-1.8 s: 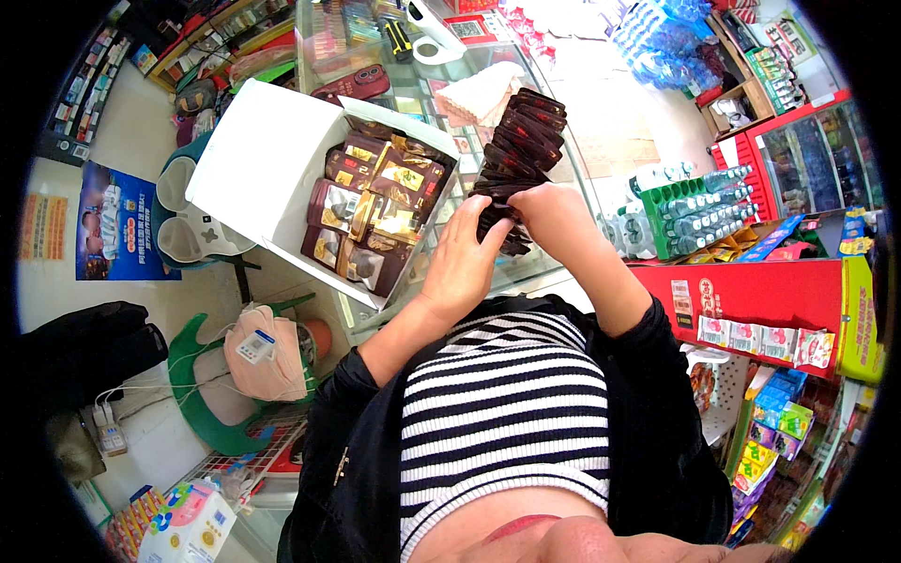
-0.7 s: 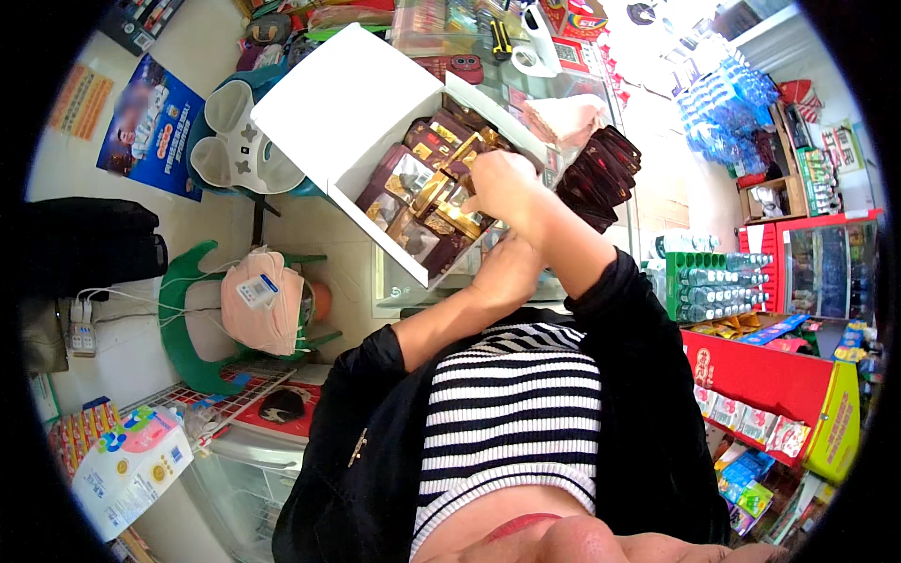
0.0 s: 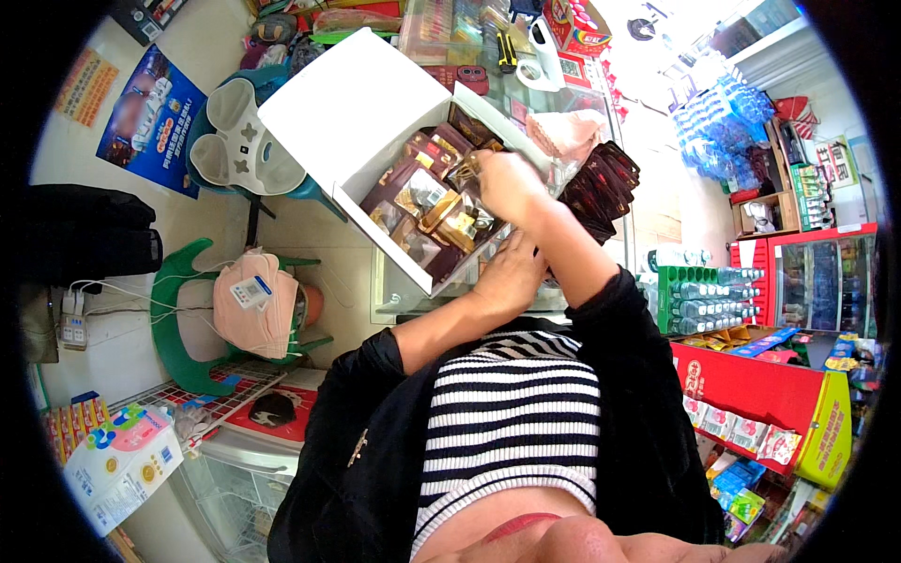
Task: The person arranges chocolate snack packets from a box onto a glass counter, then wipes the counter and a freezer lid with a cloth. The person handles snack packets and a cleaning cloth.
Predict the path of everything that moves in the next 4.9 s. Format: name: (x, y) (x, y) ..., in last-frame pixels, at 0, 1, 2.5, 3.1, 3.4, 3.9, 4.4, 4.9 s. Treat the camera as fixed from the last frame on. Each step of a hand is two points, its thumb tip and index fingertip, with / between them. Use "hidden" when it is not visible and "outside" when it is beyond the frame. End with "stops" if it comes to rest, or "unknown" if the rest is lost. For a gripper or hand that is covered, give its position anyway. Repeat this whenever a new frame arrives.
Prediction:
maroon and gold snack packet: (466, 170) (594, 293) (598, 198) (582, 209) (573, 216) hidden hidden hidden
left hand: (537, 274)/(554, 234) (557, 285)/(574, 286) (567, 286)/(573, 229) (574, 211)/(583, 195) (565, 209)/(567, 206) (547, 197)/(557, 174) (606, 223)/(594, 159) (597, 223)/(595, 160)
right hand: (486, 181)/(484, 175) (622, 248)/(586, 232) (605, 210)/(609, 198) (585, 221)/(587, 213) (579, 222)/(581, 222) (608, 212)/(615, 198) (604, 156)/(605, 144) (600, 174)/(598, 164)

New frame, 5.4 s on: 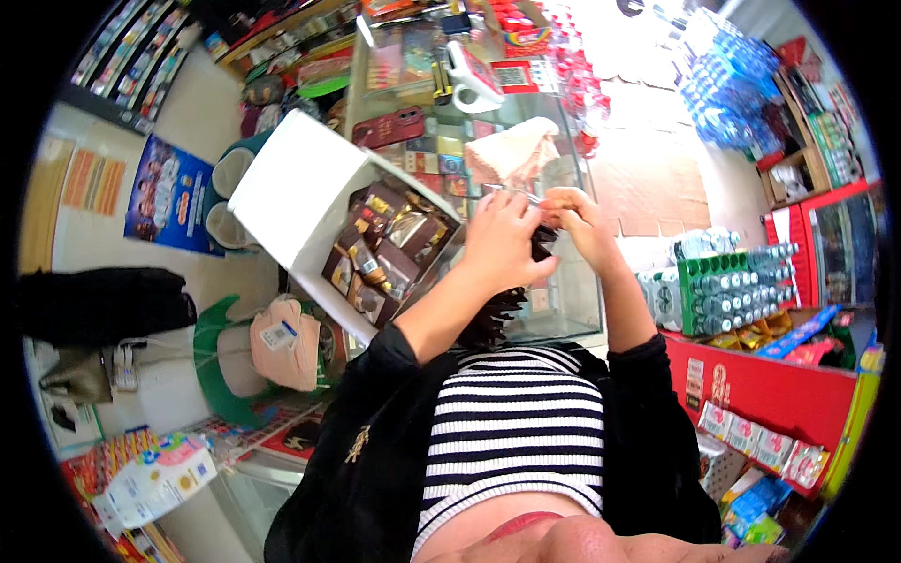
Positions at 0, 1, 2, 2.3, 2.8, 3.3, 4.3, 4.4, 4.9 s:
maroon and gold snack packet: hidden (467, 182) (567, 211) (553, 219) (549, 224) hidden hidden hidden hidden
left hand: (551, 258)/(534, 222) (566, 260)/(547, 235) (559, 260)/(541, 235) (558, 263)/(542, 230) (554, 265)/(535, 226) (549, 262)/(527, 218) (567, 246)/(545, 209) (572, 232)/(558, 203) (552, 220)/(544, 211)
right hand: (559, 211)/(548, 195) (488, 180)/(474, 134) (582, 206)/(587, 210) (557, 214)/(559, 217) (557, 226)/(557, 226) (543, 240)/(543, 236) (536, 202)/(520, 183) (444, 217)/(423, 200) (388, 226)/(393, 209)

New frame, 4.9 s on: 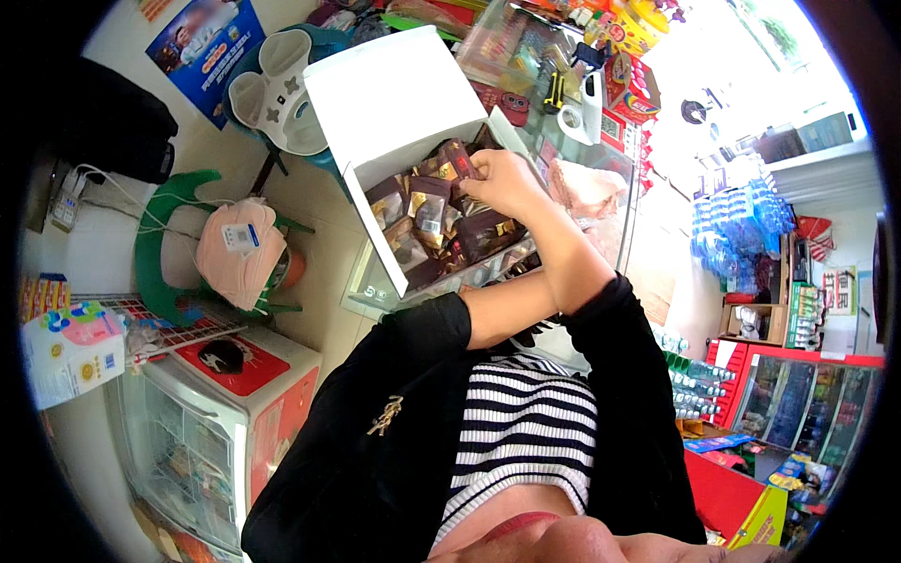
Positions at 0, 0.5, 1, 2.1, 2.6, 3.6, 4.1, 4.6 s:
maroon and gold snack packet: (453, 163) (626, 251) (594, 263) hidden hidden hidden hidden hidden
maroon and gold snack packet: hidden hidden hidden (440, 218) (456, 218) (620, 264) (593, 248) hidden
left hand: (588, 263)/(583, 251) (588, 285)/(581, 252) (583, 281)/(577, 243) (597, 290)/(598, 248) (612, 298)/(614, 262) (588, 291)/(574, 263) (590, 292)/(581, 259) (596, 305)/(590, 238)
right hand: (462, 189)/(470, 176) (638, 261)/(642, 260) (592, 243)/(588, 246) (593, 203)/(578, 189) (487, 199)/(466, 200) (635, 271)/(633, 263) (581, 229)/(586, 235) (599, 209)/(571, 232)

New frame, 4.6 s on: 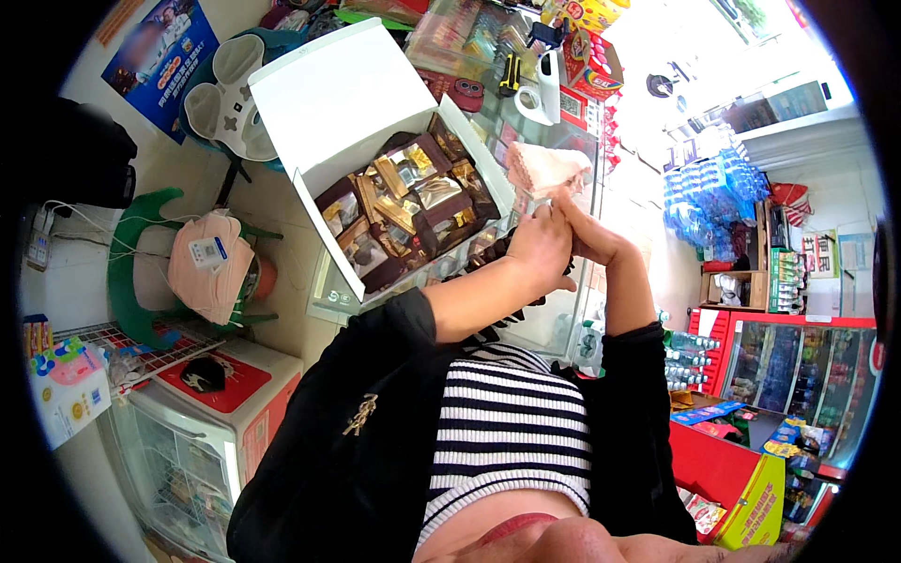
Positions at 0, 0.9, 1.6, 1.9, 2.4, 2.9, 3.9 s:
clear tray filled with dark snack packets: (507, 274) (507, 274) (514, 268) (517, 267) (503, 262) (560, 270) (559, 274)
left hand: (567, 287)/(555, 219) (588, 233)/(595, 185) (514, 306)/(524, 242) (521, 306)/(530, 240) (484, 287)/(485, 223) (556, 286)/(539, 220) (324, 211)/(300, 196)
right hand: (561, 188)/(534, 214) (603, 258)/(615, 232) (524, 281)/(541, 279) (536, 271)/(547, 271) (519, 282)/(510, 296) (603, 273)/(619, 251) (554, 211)/(559, 187)

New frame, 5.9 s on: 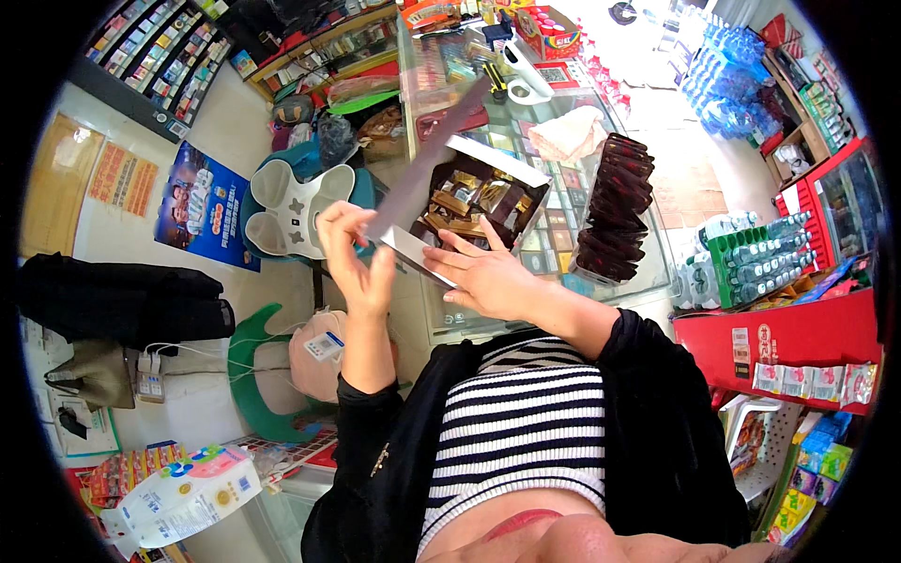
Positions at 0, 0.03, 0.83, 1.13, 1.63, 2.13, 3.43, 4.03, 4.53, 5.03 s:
maroon cardboard snack box with white interior: (467, 208) (469, 208) (462, 210) (461, 209) (459, 209) (452, 211) (711, 359) (680, 549) (728, 523) hidden
left hand: (390, 239)/(369, 216) (402, 245)/(382, 222) (474, 287)/(468, 275) (469, 284)/(462, 276) (465, 286)/(461, 278) (446, 286)/(436, 275) (674, 389)/(681, 357) (642, 386)/(651, 361) (586, 410)/(589, 394) (577, 441)/(575, 431)
right hand: (450, 297)/(430, 262) (450, 299)/(430, 263) (545, 205)/(560, 158) (537, 194)/(537, 161) (536, 181)/(547, 171) (527, 182)/(548, 168) (712, 454)/(719, 415) outside/(674, 554) (744, 532)/(727, 525) (759, 504)/(749, 501)

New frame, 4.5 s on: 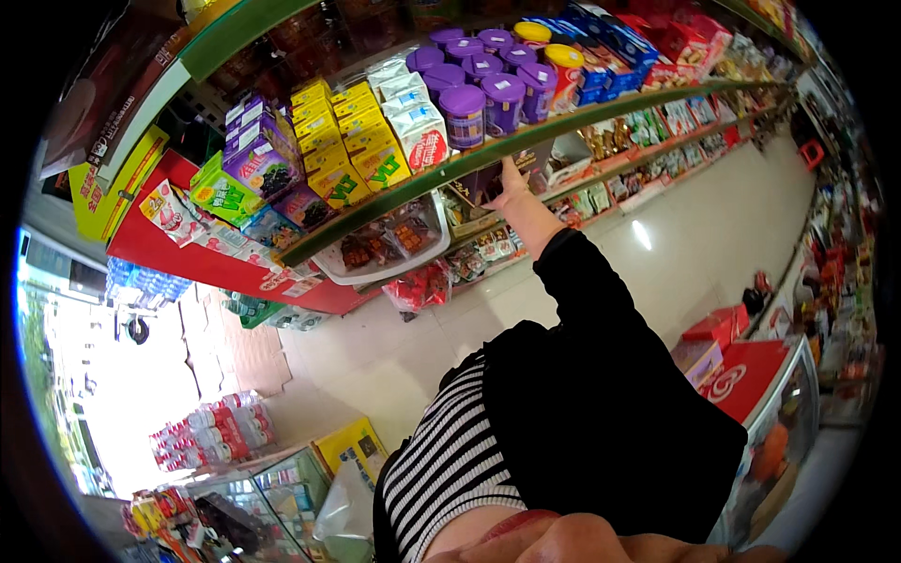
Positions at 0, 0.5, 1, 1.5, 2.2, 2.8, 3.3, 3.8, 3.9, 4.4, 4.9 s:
clear tray filled with dark snack packets: (228, 519) (228, 519) (228, 519) (228, 519) (228, 519) (226, 497) (206, 471) (167, 462) (160, 438) (144, 401) (136, 393)
pale pink cleaning cloth: (215, 517) (215, 517) (215, 517) (215, 517) (215, 517) (215, 517) (215, 517) (215, 517) (215, 517) (203, 496) (153, 486)
left hand: (403, 451)/(391, 447) (432, 455)/(426, 455) (444, 463)/(444, 462) (407, 497)/(399, 494) (272, 520)/(274, 557) (267, 473)/(277, 514) (247, 486)/(261, 467) (205, 457)/(212, 467) (198, 466)/(194, 474) (203, 481)/(210, 503) (158, 473)/(153, 483)
right hand: (500, 147)/(508, 172) (466, 135)/(470, 149) (478, 165)/(481, 173) (421, 280)/(430, 286) (279, 439)/(280, 440) (242, 466)/(246, 465) (202, 428)/(208, 444) (163, 421)/(177, 440) (149, 402)/(163, 417) (135, 373)/(145, 381) (124, 358)/(132, 369)

